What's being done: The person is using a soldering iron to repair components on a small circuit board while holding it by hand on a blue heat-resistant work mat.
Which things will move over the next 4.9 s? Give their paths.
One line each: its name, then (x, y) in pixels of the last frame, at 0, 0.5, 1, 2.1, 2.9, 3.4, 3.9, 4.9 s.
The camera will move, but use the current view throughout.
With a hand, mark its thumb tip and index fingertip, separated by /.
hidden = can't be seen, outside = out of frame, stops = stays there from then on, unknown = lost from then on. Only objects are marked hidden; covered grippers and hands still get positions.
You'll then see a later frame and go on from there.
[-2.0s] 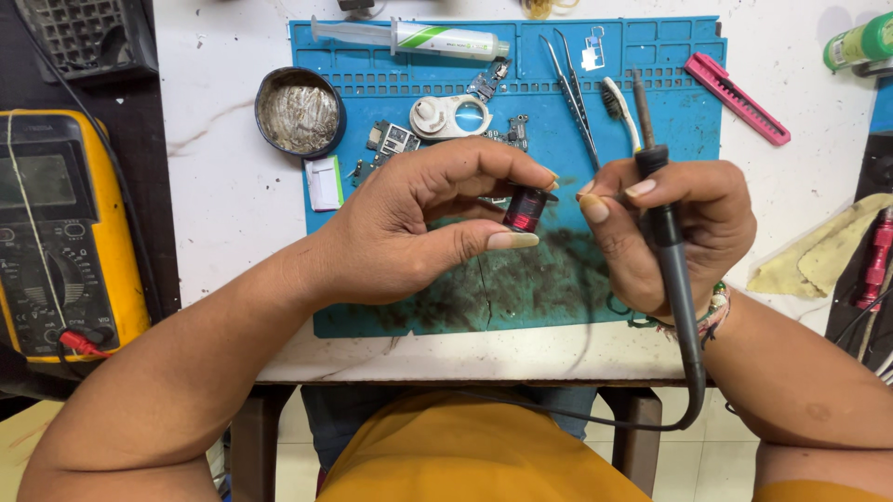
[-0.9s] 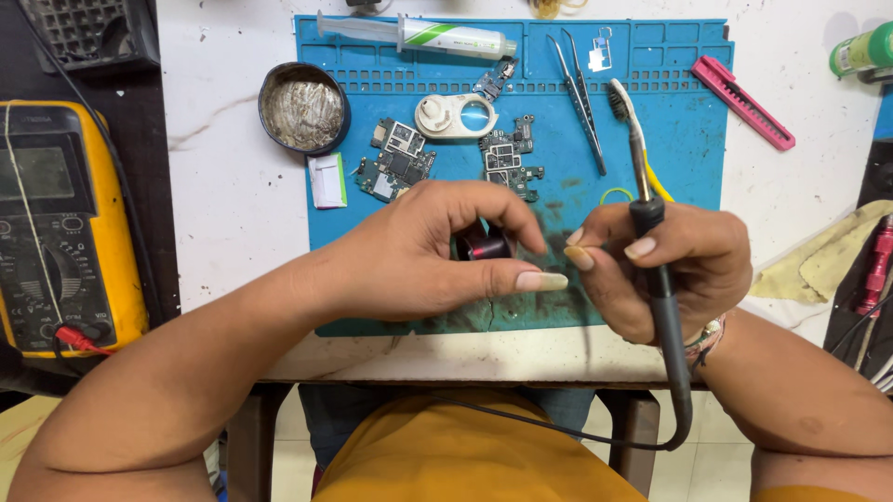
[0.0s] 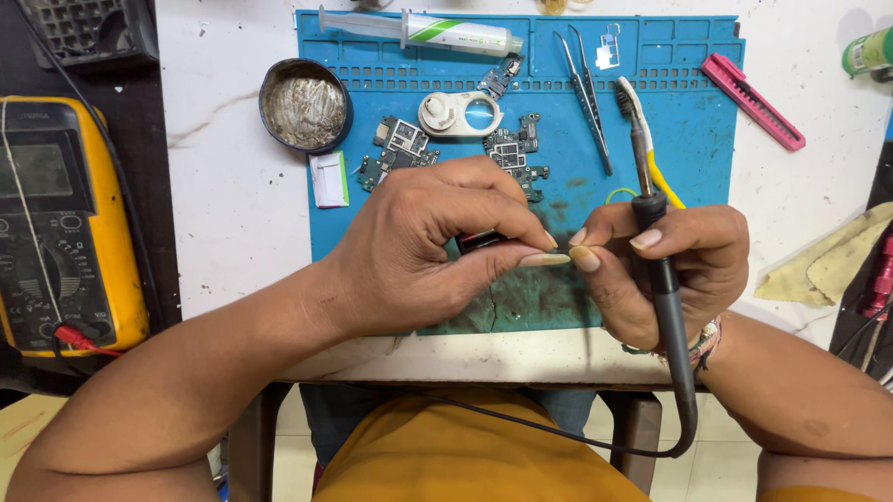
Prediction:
soldering iron: (660, 265) (662, 254) (614, 258) (581, 264) (605, 251) (596, 268) (593, 273) (617, 248)
left hand: (533, 261)/(543, 245) (482, 222)/(471, 216) (463, 234)/(448, 228) (458, 272)/(469, 246) (445, 257)/(453, 235) (449, 257)/(448, 236) (452, 258)/(448, 233) (399, 123)/(394, 150)
right hand: (589, 253)/(654, 231) (626, 259)/(646, 200) (565, 232)/(587, 202) (524, 271)/(526, 232) (577, 260)/(560, 207) (551, 245)/(555, 223) (543, 257)/(554, 237) (572, 226)/(584, 207)

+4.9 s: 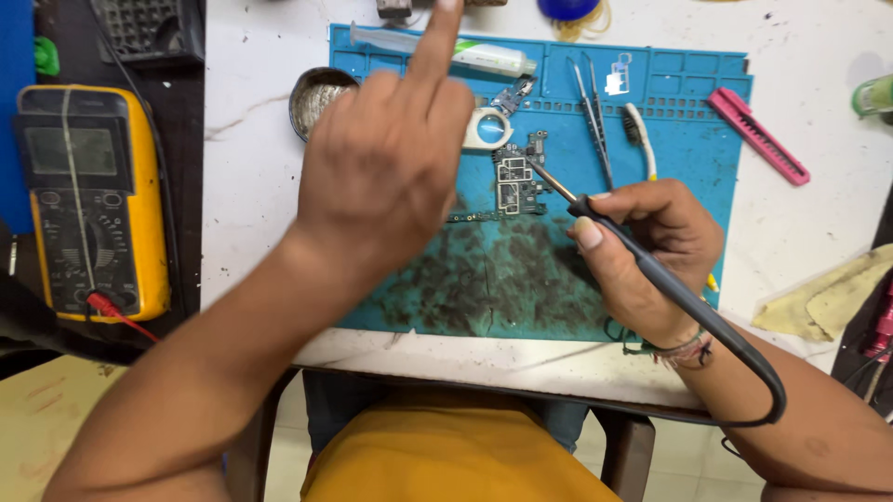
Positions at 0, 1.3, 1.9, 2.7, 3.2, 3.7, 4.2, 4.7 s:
soldering iron: (636, 252) (637, 253) (636, 256) (630, 250) (622, 65) (578, 47) (624, 213) (586, 214)
left hand: (427, 116)/(421, 143) (405, 85)/(402, 68) (406, 93)/(400, 77) (473, 238)/(466, 230) (454, 234)/(443, 228) (441, 224)/(426, 223) (481, 251)/(476, 244) (476, 243)/(473, 228)
right hand: (591, 229)/(605, 211) (588, 226)/(606, 202) (587, 227)/(607, 203) (582, 221)/(592, 194) (545, 72)/(590, 17) (529, 25)/(546, 21) (587, 208)/(605, 168) (541, 224)/(569, 181)

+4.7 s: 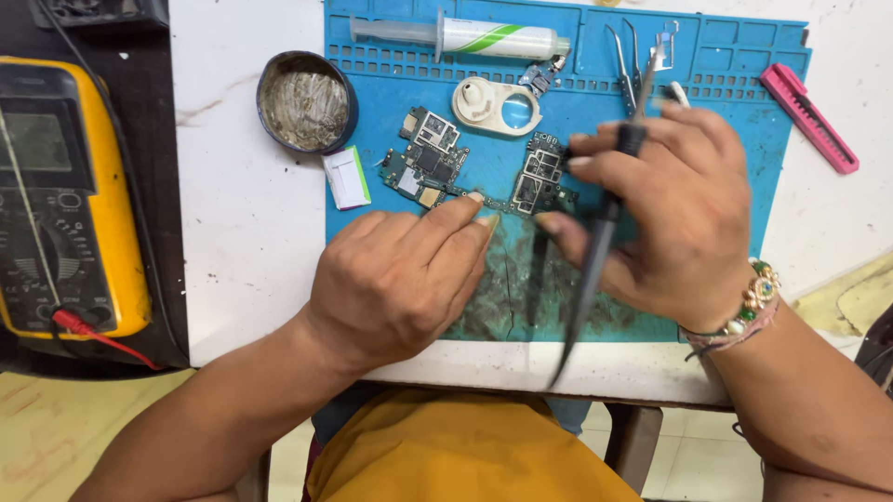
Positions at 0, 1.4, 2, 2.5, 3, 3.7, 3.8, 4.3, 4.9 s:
soldering iron: (610, 209) (670, 257) (629, 274) (628, 285) (618, 288) (609, 290) stops
left hand: (480, 239)/(477, 222) (473, 248)/(477, 229) (468, 239)/(462, 229) (472, 237)/(460, 230) (468, 242)/(459, 234) (471, 241)/(461, 237) (472, 241)/(460, 236) (471, 243)/(458, 237) (470, 242)/(454, 242)
right hand: (554, 216)/(594, 169) (634, 279)/(621, 205) (581, 250)/(590, 209) (577, 254)/(586, 224) (562, 256)/(581, 243) (553, 262)/(570, 248) stops

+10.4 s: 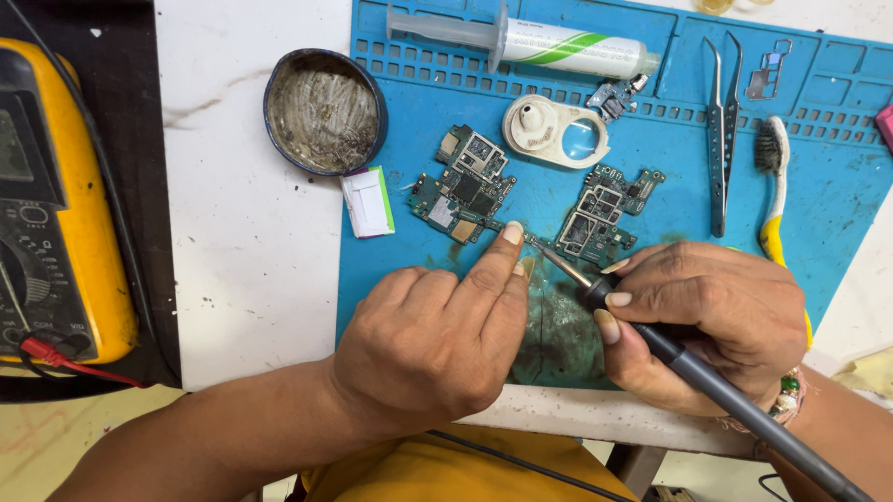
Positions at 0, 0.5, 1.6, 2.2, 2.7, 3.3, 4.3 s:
right hand: (603, 307)/(629, 293) (604, 309)/(628, 293) (603, 307)/(627, 292) (602, 309)/(625, 294) (603, 308)/(625, 295) (615, 303)/(636, 295) (595, 315)/(612, 305)

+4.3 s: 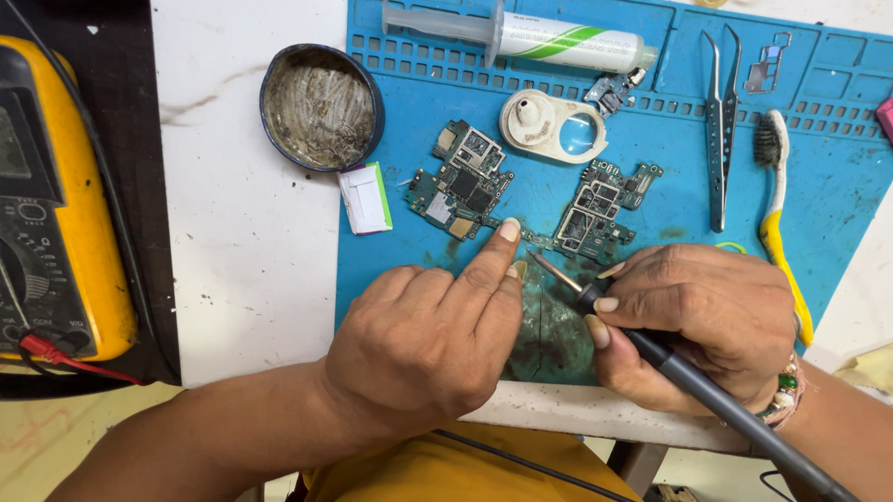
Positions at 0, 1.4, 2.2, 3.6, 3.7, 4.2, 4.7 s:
soldering iron: (661, 358) (665, 355) (680, 358) (671, 352) stops
left hand: (504, 289)/(482, 292) (503, 288)/(476, 302) (504, 280)/(486, 283) stops
right hand: (594, 313)/(610, 303) (601, 307)/(623, 298) (612, 304)/(633, 301) (603, 302)/(624, 293) stops

